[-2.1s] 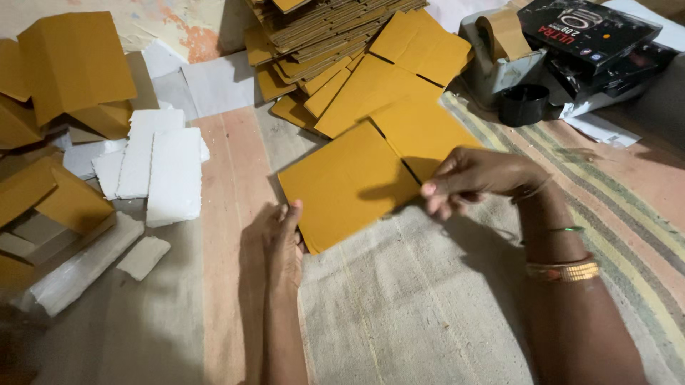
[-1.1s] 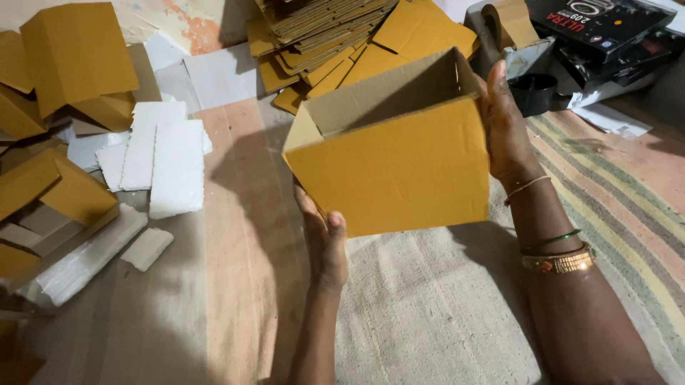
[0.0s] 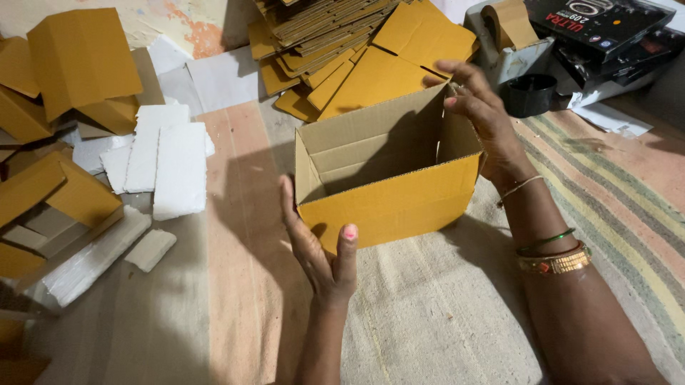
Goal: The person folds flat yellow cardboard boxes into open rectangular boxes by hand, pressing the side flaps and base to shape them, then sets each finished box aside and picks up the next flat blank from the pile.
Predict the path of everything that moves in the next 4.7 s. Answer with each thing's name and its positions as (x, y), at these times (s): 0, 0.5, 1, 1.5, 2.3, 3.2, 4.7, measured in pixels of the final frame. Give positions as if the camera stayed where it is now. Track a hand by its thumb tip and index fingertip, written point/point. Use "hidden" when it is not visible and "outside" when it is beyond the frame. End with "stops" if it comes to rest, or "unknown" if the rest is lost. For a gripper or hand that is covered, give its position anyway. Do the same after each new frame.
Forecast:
left hand: (348, 227)/(281, 185) (413, 232)/(372, 182) (416, 236)/(372, 189) (412, 232)/(374, 187) (406, 228)/(372, 186) (399, 227)/(370, 188) (355, 218)/(313, 181)
right hand: (448, 104)/(440, 72) (460, 116)/(430, 101) (447, 134)/(428, 104) (455, 123)/(444, 94) (448, 119)/(431, 105) (447, 112)/(444, 94) (410, 164)/(394, 109)

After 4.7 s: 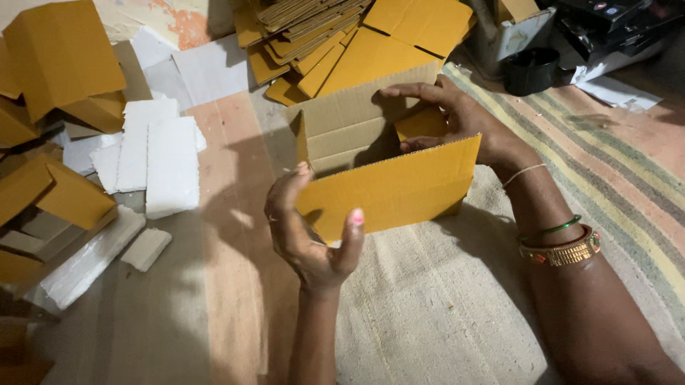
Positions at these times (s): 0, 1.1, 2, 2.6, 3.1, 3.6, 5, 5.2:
yellow cardboard box: (383, 160) (378, 169) (383, 175) (385, 165) (380, 174) (378, 182) (412, 181) (414, 181)
left hand: (351, 208)/(306, 173) (310, 183)/(282, 161) (299, 171)/(300, 157) (302, 166)/(291, 143) (302, 170)/(315, 170) (305, 194)/(296, 170) (389, 228)/(363, 191) (394, 219)/(370, 179)
right hand: (407, 149)/(387, 93) (431, 148)/(433, 74) (420, 146)/(416, 140) (306, 231)/(320, 166) (424, 132)/(444, 127) (432, 142)/(437, 98) (461, 116)/(461, 115) (453, 120)/(456, 122)

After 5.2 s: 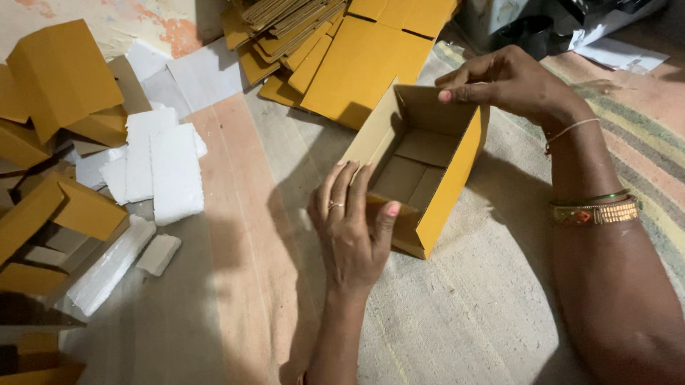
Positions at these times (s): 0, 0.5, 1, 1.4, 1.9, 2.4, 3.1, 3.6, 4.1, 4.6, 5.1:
yellow cardboard box: (412, 167) (412, 169) (413, 171) (414, 174) (417, 177) (417, 178) (396, 150) (394, 145) (413, 141) (381, 150) (379, 153)
left hand: (392, 207)/(367, 168) (395, 204)/(382, 175) (399, 196)/(378, 180) (402, 199)/(346, 178) (388, 204)/(379, 204) (387, 216)/(349, 194) (369, 192)/(346, 174) (368, 202)/(335, 167) (365, 208)/(354, 196) (357, 196)/(336, 174) (354, 191)/(332, 174)
right hand: (448, 101)/(452, 102) (445, 107)/(441, 127) (417, 114)/(442, 107) (434, 90)/(430, 75) (422, 105)/(432, 105) (420, 119)/(452, 125) (424, 84)/(430, 100) (436, 78)/(426, 73) (450, 60)/(435, 62) (395, 156)/(398, 49) (414, 106)/(454, 34)

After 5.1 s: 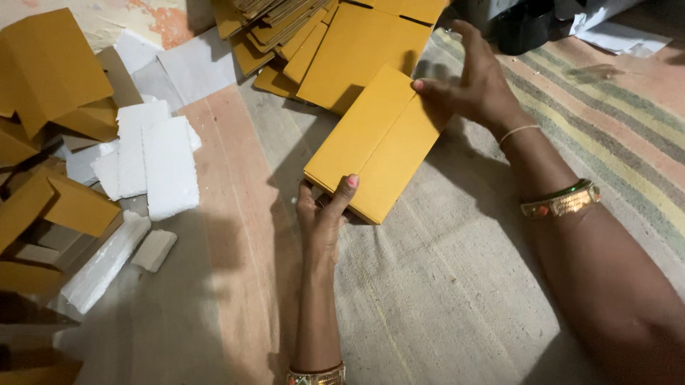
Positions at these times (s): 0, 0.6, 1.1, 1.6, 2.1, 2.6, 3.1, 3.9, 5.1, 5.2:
yellow cardboard box: (377, 144) (376, 144) (369, 150) (368, 130) (398, 159) (396, 159) (393, 160) (372, 139) (348, 154) (348, 151)
left hand: (353, 182)/(330, 167) (354, 181)/(331, 164) (355, 183)/(330, 165) (365, 187)/(331, 168) (365, 197)/(382, 167) (369, 196)/(376, 174) (369, 203)/(376, 178) (355, 189)/(330, 167) (403, 160)/(353, 102) (389, 147)/(331, 110)
right hand: (412, 96)/(453, 21) (412, 108)/(443, 15) (377, 173)/(369, 66) (440, 80)/(449, 23) (389, 162)/(386, 98) (416, 109)/(422, 65) (405, 126)/(416, 85) (426, 50)/(424, 95) (388, 67)/(388, 114) (388, 68)/(387, 114)

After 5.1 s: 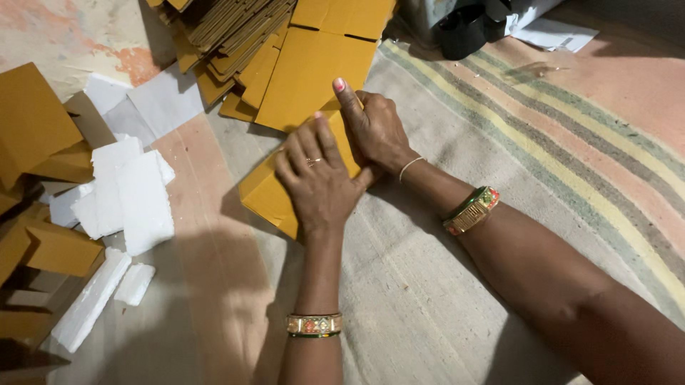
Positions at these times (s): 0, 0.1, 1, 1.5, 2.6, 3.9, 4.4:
yellow cardboard box: (316, 169) (316, 166) (321, 164) (329, 172) (326, 160) (296, 196) (300, 177)
left hand: (371, 168)/(312, 119) (355, 158)/(293, 130) (298, 194)/(270, 176) (309, 194)/(302, 185) (305, 189)/(303, 183) (371, 191)/(309, 120) (289, 174)/(213, 186)
right hand: (341, 83)/(352, 125) (340, 84)/(350, 125) (356, 74)/(361, 114) (310, 132)/(309, 97) (356, 79)/(338, 87) (314, 109)/(312, 113) (322, 103)/(324, 108)

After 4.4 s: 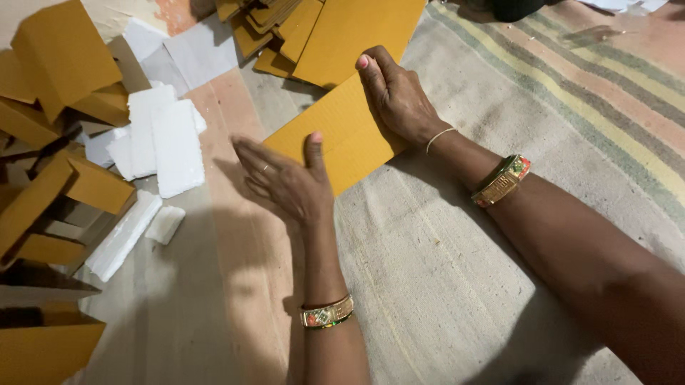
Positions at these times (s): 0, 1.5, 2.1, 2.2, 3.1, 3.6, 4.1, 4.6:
yellow cardboard box: (330, 137) (358, 113) (324, 140) (323, 140) (336, 125) (352, 126) (367, 123) (365, 129)
left hand: (318, 134)/(242, 139) (327, 191)/(339, 157) (397, 134)/(345, 55) (393, 134)/(348, 56) (378, 168)/(288, 123) (371, 178)/(291, 129) (357, 161)/(275, 137) (343, 156)/(337, 144)
right hand: (362, 58)/(361, 67) (383, 47)/(386, 76) (359, 69)/(355, 82) (360, 68)/(354, 84) (363, 73)/(370, 104) (383, 64)/(393, 95) (406, 42)/(395, 74) (370, 84)/(370, 41)

